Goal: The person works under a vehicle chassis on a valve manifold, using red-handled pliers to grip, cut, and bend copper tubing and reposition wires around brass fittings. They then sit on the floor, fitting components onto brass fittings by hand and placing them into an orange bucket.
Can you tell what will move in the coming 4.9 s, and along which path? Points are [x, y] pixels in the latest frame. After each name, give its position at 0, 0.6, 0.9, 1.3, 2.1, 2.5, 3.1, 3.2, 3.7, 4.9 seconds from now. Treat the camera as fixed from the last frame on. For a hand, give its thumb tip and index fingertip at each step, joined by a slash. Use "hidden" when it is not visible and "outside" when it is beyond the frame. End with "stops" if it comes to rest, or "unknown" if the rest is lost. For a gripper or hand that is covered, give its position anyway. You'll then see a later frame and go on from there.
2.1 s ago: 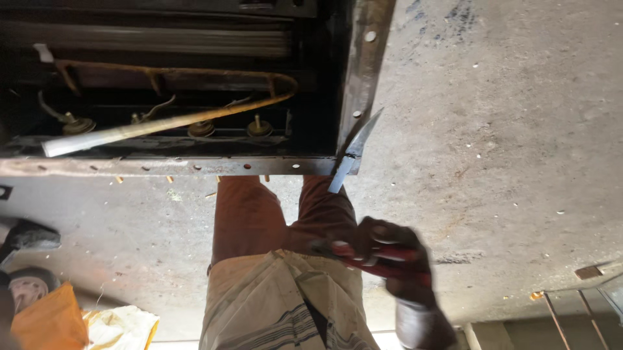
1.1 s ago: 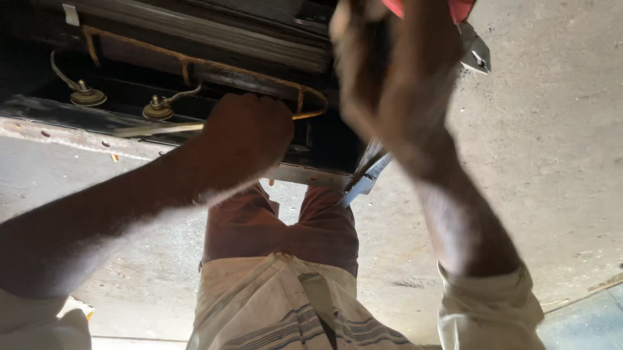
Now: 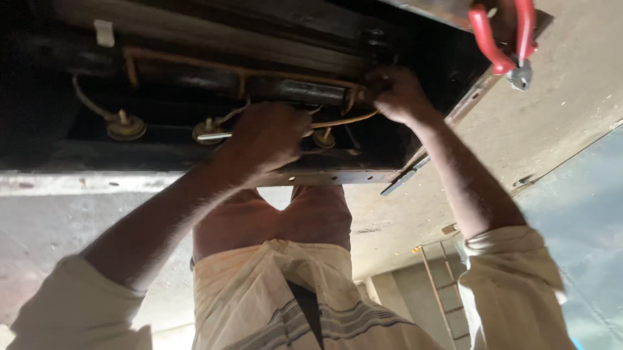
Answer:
red-handled pliers: [513, 56] [513, 56] [513, 56] [513, 56] [513, 56] [513, 56] [509, 92] [511, 94] [350, 253] [278, 177]
paper-wrapped flat wire lead: [307, 126] [296, 118] [293, 110] [295, 98] [285, 107] [275, 106] [270, 99] [269, 99] [295, 119] [302, 126]
left hand: [302, 138]/[301, 130] [301, 121]/[294, 120] [292, 115]/[281, 112] [292, 104]/[278, 103] [293, 108]/[277, 112] [268, 111]/[265, 107] [263, 102]/[256, 101] [263, 102]/[256, 99] [296, 122]/[280, 125] [312, 130]/[293, 139]
right hand: [364, 94]/[366, 86] [344, 84]/[343, 84] [338, 74]/[336, 88] [352, 80]/[346, 95] [337, 72]/[338, 81] [422, 117]/[439, 97] [490, 86]/[489, 91] [498, 123]/[501, 126] [338, 238]/[338, 220] [273, 235]/[261, 193]

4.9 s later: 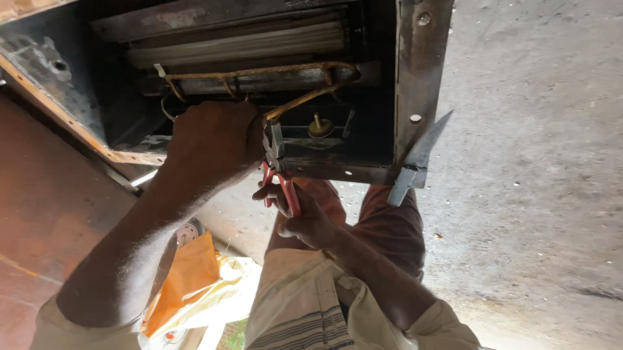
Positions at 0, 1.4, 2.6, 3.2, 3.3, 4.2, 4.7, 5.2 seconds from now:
red-handled pliers: [277, 170] [282, 154] [322, 170] [329, 161] [323, 175] [413, 97] outside outside
steel knife: [416, 163] [416, 163] [416, 163] [416, 163] [416, 163] [416, 163] [416, 163] [468, 155]
paper-wrapped flat wire lead: [268, 116] [259, 131] [307, 144] [320, 103] [316, 104] [313, 93] [305, 101] [305, 105]
left hand: [261, 118]/[248, 129] [276, 176]/[250, 148] [314, 186]/[322, 179] [296, 157]/[306, 137] [198, 114]/[215, 108] [302, 94]/[301, 94] [291, 109]/[288, 114] [294, 120]/[300, 116]
right hand: [280, 229]/[263, 185] [284, 199]/[282, 173] [303, 222]/[301, 190] [320, 215]/[320, 199] [324, 218]/[323, 196] [410, 147]/[433, 133] [448, 33]/outside [454, 174]/[473, 161]

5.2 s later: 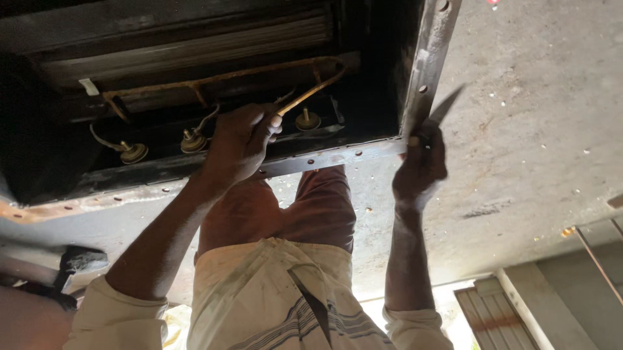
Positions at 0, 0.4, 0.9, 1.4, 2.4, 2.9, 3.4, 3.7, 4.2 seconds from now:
steel knife: [431, 122] [319, 109] [276, 101] [308, 93] [301, 92] [280, 104] [274, 107] [314, 86] [295, 119]
paper-wrapped flat wire lead: [297, 101] [302, 103] [308, 99] [316, 104] [313, 101] [314, 101] [313, 103] [309, 105] [304, 108]
left hand: [279, 119]/[280, 116] [284, 116]/[302, 120] [296, 123]/[307, 127] [301, 119]/[313, 129] [293, 122]/[312, 126] [292, 121]/[304, 129] stops
right hand: [419, 141]/[429, 128] [340, 128]/[340, 125] [313, 127]/[304, 122] [316, 129]/[312, 117] [323, 112]/[318, 108] [315, 116]/[305, 109] [306, 118]/[298, 123] [317, 108]/[306, 109] [314, 125]/[305, 117]

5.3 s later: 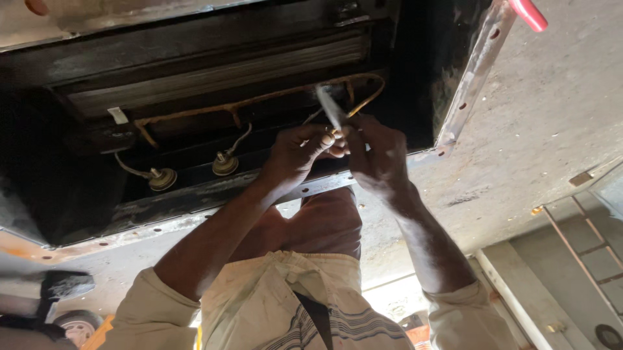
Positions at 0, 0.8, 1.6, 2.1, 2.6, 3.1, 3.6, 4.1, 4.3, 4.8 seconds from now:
steel knife: [336, 115] [351, 113] [344, 113] [330, 115] [325, 115] [340, 114] [330, 119] [386, 130] [382, 139] [388, 130]
paper-wrapped flat wire lead: [350, 115] [349, 120] [349, 121] [350, 115] [345, 111] [348, 111] [337, 115] [347, 113] stops
left hand: [326, 137]/[339, 134] [333, 136]/[341, 135] [334, 134]/[341, 140] [334, 132]/[346, 132] [332, 126]/[344, 127] [326, 130]/[336, 130] [310, 135]/[319, 125] [313, 127]/[315, 133] [315, 127]/[320, 131] [317, 131]/[311, 117]
right hand: [344, 127]/[337, 129] [361, 125]/[357, 126] [354, 121]/[348, 123] [351, 121]/[350, 125] [348, 125]/[345, 128] [348, 131]/[343, 124] [339, 139]/[328, 125] [389, 142]/[386, 138] [387, 148]/[385, 144] [386, 142]/[384, 136]

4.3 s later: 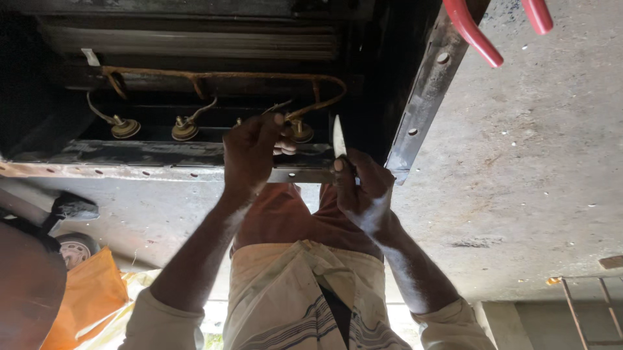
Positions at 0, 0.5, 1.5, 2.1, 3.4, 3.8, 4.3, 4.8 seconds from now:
steel knife: [340, 148] [349, 140] [347, 146] [344, 147] [345, 146] [335, 134] [321, 115] [336, 124]
left hand: [279, 119]/[288, 124] [281, 123]/[279, 108] [288, 122]/[288, 111] [274, 130]/[278, 125] [255, 99]/[263, 94] [176, 265]/[188, 237] [278, 105]/[285, 105] [298, 111]/[308, 117]
right hand: [343, 158]/[342, 153] [344, 152]/[345, 145] [340, 156]/[343, 152] [340, 155]/[345, 156] [340, 153]/[345, 152] [338, 148]/[342, 134] [293, 116]/[305, 111] [309, 122]/[322, 107]

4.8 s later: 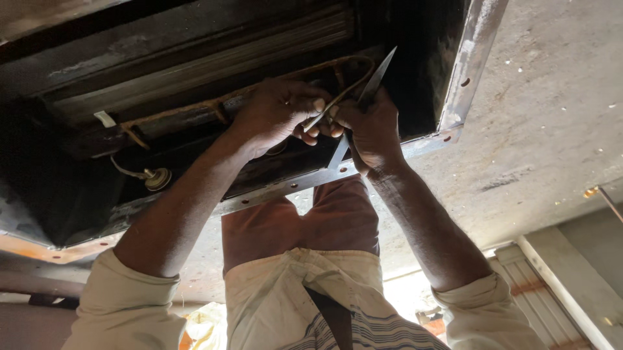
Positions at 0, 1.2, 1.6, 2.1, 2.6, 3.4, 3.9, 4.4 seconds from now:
steel knife: [362, 102] [371, 102] [487, 124] [476, 108] [466, 110] stops
left hand: [322, 101]/[330, 105] [333, 103]/[342, 112] [334, 102]/[338, 110] [215, 286]/[216, 273] [306, 125]/[309, 120] [266, 145]/[268, 143] [304, 139]/[291, 133] [301, 141]/[296, 134]
right hand: [334, 109]/[343, 89] [335, 111]/[364, 95] [471, 128]/[493, 111] [455, 119]/[486, 107] [503, 111]/[580, 80] [510, 61]/[584, 5] unknown

